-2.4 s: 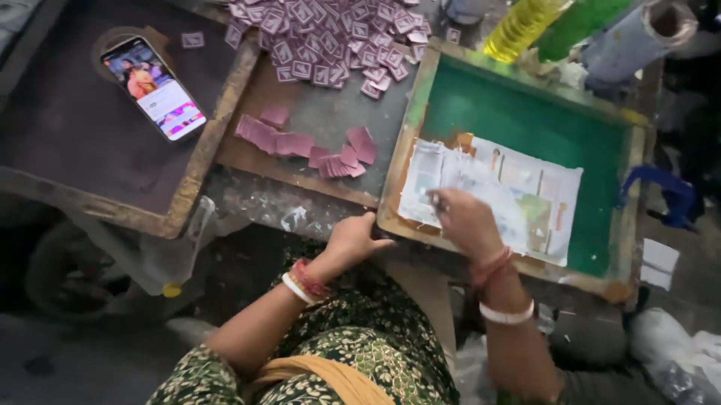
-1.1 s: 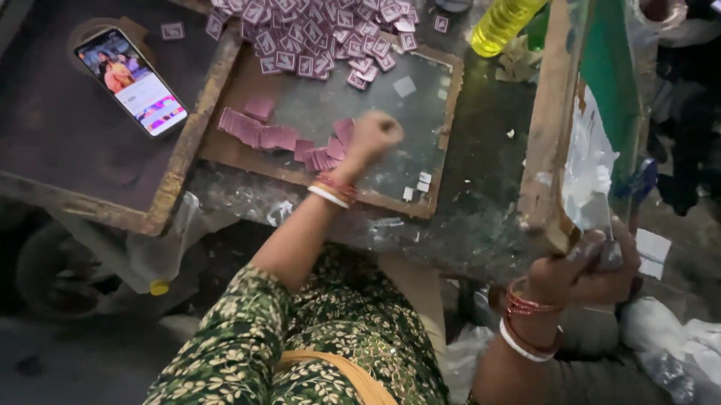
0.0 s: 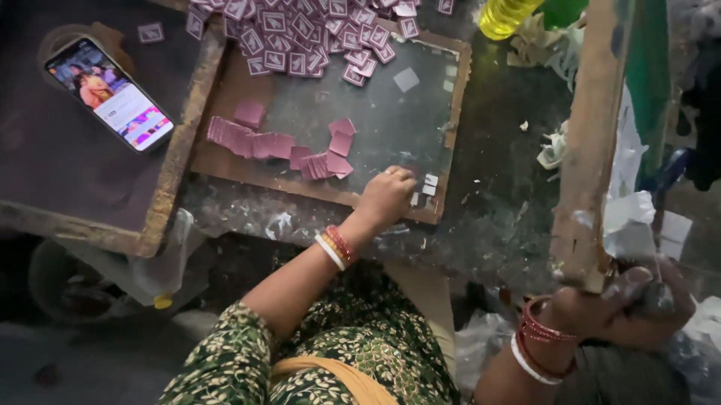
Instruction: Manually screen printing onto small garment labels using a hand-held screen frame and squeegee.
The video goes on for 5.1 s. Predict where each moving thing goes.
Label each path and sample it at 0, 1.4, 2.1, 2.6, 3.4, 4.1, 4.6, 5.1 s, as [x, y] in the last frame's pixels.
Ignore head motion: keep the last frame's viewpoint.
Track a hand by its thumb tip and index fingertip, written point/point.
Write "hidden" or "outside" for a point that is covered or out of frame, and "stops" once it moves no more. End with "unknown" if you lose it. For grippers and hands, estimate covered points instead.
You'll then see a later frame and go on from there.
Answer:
wooden screen frame with green mesh: [614, 129] [521, 146] [626, 122] [632, 122] [659, 195] [531, 164] [519, 166] [573, 163]
small ink-covered squeegee: [633, 234] [418, 180] [656, 223] [663, 230] [556, 251] [487, 264] [422, 183] [581, 283]
small pink square label: hidden hidden [341, 142] [344, 142] [420, 180] hidden hidden [425, 185]
left hand: [410, 194]/[411, 191] [376, 230]/[364, 220] [409, 168]/[403, 166] [357, 150]/[346, 139] [415, 193]/[422, 190] [408, 261]/[409, 253] [378, 255]/[362, 240] [437, 273]/[456, 242]
right hand: [645, 273]/[656, 262] [422, 197]/[412, 182] [615, 237]/[665, 266] [664, 272]/[690, 269] [667, 305]/[662, 303] [483, 256]/[487, 248] [428, 195]/[418, 179] [506, 251]/[516, 246]

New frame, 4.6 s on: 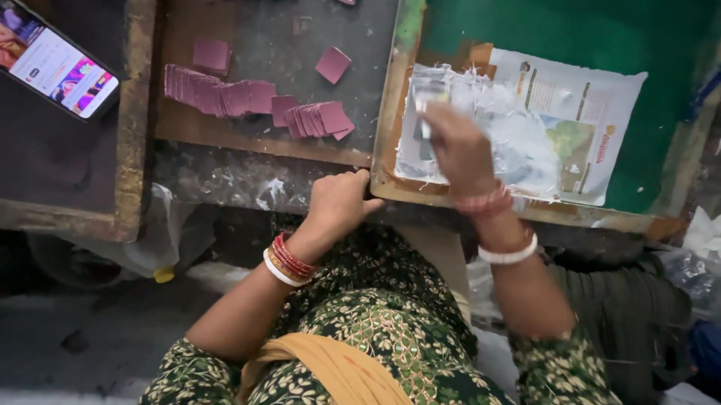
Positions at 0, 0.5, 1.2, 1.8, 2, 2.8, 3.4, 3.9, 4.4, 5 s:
wooden screen frame with green mesh: [552, 84] [624, 74] [681, 93] [676, 93] [683, 95] [557, 90] [566, 86] [720, 66] [695, 79] [694, 89]
small ink-covered squeegee: [427, 116] [617, 225] [661, 199] [704, 173] [713, 180] [437, 131] [447, 178] outside [720, 172] [720, 169]
small pink square label: [332, 64] [332, 64] [333, 68] [431, 105] [429, 114] hidden hidden [424, 112] hidden hidden
small pink square label: hidden hidden hidden hidden hidden [335, 116] [335, 116] [335, 116] [368, 127] [398, 137]
left hand: [380, 202]/[361, 186] [450, 239]/[474, 200] [329, 84]/[323, 74] [418, 126]/[423, 122] [422, 136]/[431, 129] [385, 201]/[360, 185] [395, 205]/[380, 190] [417, 94]/[410, 85] [356, 116]/[346, 110] [394, 144]/[395, 134]
right hand: [435, 130]/[422, 111] [528, 192]/[540, 185] [664, 232]/[664, 226] [683, 224]/[711, 227] [717, 245]/outside [434, 132]/[437, 124] [451, 195]/[450, 176] outside [687, 229]/outside [719, 230]/outside

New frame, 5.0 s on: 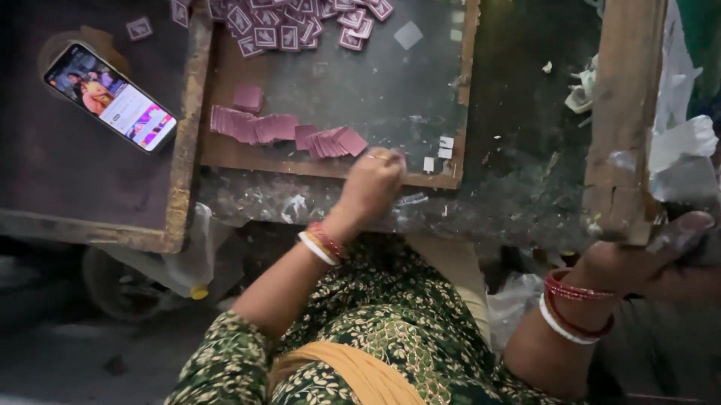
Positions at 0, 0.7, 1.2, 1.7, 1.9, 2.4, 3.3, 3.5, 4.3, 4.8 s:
wooden screen frame with green mesh: [651, 101] [652, 109] [594, 86] [506, 105] [506, 105] [506, 105] [650, 71] [621, 67] [676, 74] [671, 78]
small ink-covered squeegee: [683, 166] [686, 184] [578, 201] [435, 189] [422, 154] [407, 198] [690, 175] [646, 170] outside [716, 178]
small pink square label: [397, 161] [431, 149] [422, 148] [422, 148] [422, 148] [422, 148] [422, 148] [422, 148] hidden hidden
small pink square label: hidden hidden hidden hidden hidden hidden hidden hidden [391, 156] [423, 147]
left hand: [397, 170]/[398, 162] [428, 165]/[434, 159] [441, 210]/[440, 198] [383, 214]/[365, 202] [382, 218]/[365, 205] [386, 216]/[368, 204] [343, 84]/[337, 88] [402, 130]/[398, 128] [387, 169]/[392, 158] [421, 166]/[426, 161]
right hand: [692, 222]/outside [683, 228]/[717, 222] [574, 200]/[588, 188] [441, 186]/[443, 177] [423, 158]/[422, 146] [421, 214]/[407, 194] [690, 233]/[707, 220] [669, 229]/[683, 211] outside [714, 240]/outside

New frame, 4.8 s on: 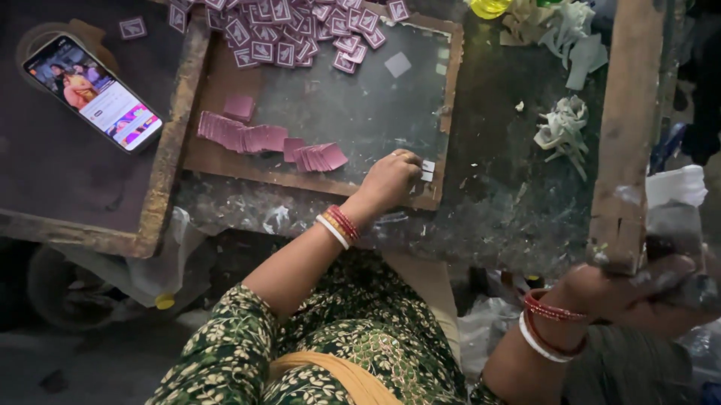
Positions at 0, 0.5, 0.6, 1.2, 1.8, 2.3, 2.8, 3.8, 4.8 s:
wooden screen frame with green mesh: [636, 124] [510, 128] [506, 140] [507, 136] [604, 106] [606, 110] [603, 117] [506, 135] [624, 105]
small ink-covered squeegee: [676, 208] [424, 208] [429, 178] [429, 206] [643, 195] [645, 192] [635, 198] [416, 146] [657, 200]
left hand: [411, 183]/[416, 179] [391, 225]/[374, 221] [379, 229]/[359, 218] [382, 237]/[372, 217] [385, 117]/[378, 113] [346, 158]/[344, 156] [412, 179]/[415, 178] [374, 226]/[359, 212] [389, 125]/[385, 125]
right hand: [676, 261]/[693, 253] [431, 206]/[432, 197] [426, 175]/[427, 169] [432, 219]/[433, 202] [654, 242]/[670, 230] [655, 239]/[668, 228] [654, 246]/[672, 235] [418, 160]/[412, 147] [666, 244]/[677, 238]

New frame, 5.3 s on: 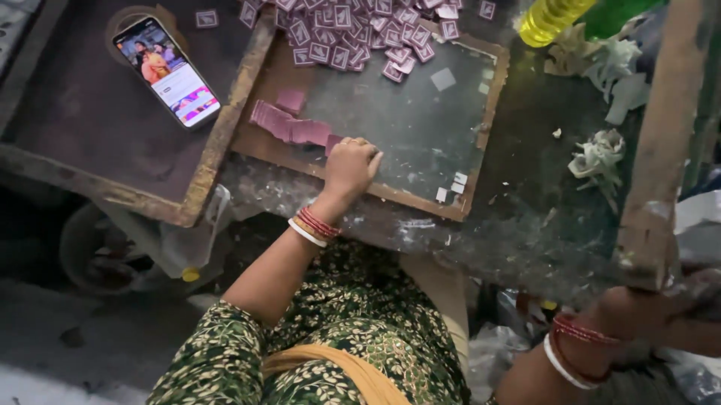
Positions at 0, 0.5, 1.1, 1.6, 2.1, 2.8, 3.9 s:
wooden screen frame with green mesh: [674, 141] [676, 132] [679, 124] [552, 159] [569, 155] outside [699, 153]
small ink-covered squeegee: [699, 231] [692, 225] [686, 219] [465, 153] [475, 221] outside outside
left hand: [383, 157]/[377, 157] [456, 197]/[462, 190] [457, 209]/[460, 203] [407, 231]/[391, 216] [428, 238]/[409, 221] [404, 86]/[401, 88] [447, 187]/[454, 182]

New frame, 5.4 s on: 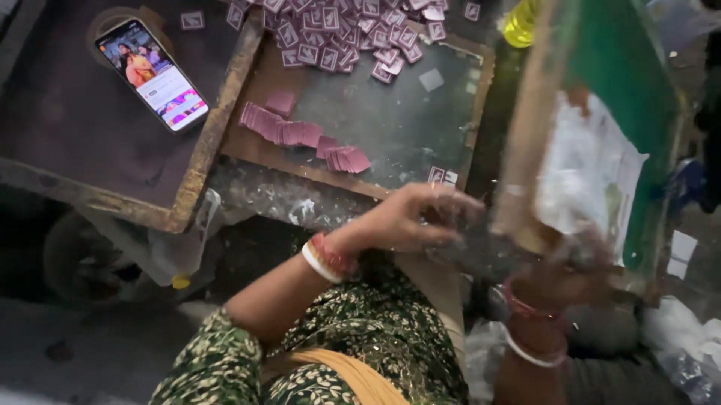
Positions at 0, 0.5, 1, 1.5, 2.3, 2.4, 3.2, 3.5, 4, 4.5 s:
wooden screen frame with green mesh: [591, 141] [659, 135] [649, 130] [656, 139] [538, 157] [538, 157] [656, 123] [685, 129] [667, 137] [685, 140]
small ink-covered squeegee: [577, 231] [687, 226] [680, 221] [679, 228] [451, 168] [447, 157] [681, 220] outside [705, 226] outside
left hand: [452, 235]/[455, 214] [398, 85]/[390, 90] [382, 178]/[385, 173] [436, 193]/[441, 188] [394, 232]/[380, 216] [390, 232]/[379, 219] [427, 161]/[423, 159] [372, 84]/[367, 84] [377, 171]/[375, 167] [434, 195]/[437, 190]
right hand: [535, 231]/[550, 221] [691, 274]/[707, 261] [685, 268]/[692, 259] [689, 277]/[707, 264] [455, 176]/[449, 162] [445, 169]/[440, 156] [665, 265]/[691, 265] [702, 276]/outside [663, 271]/[692, 279] [720, 289]/[720, 280]

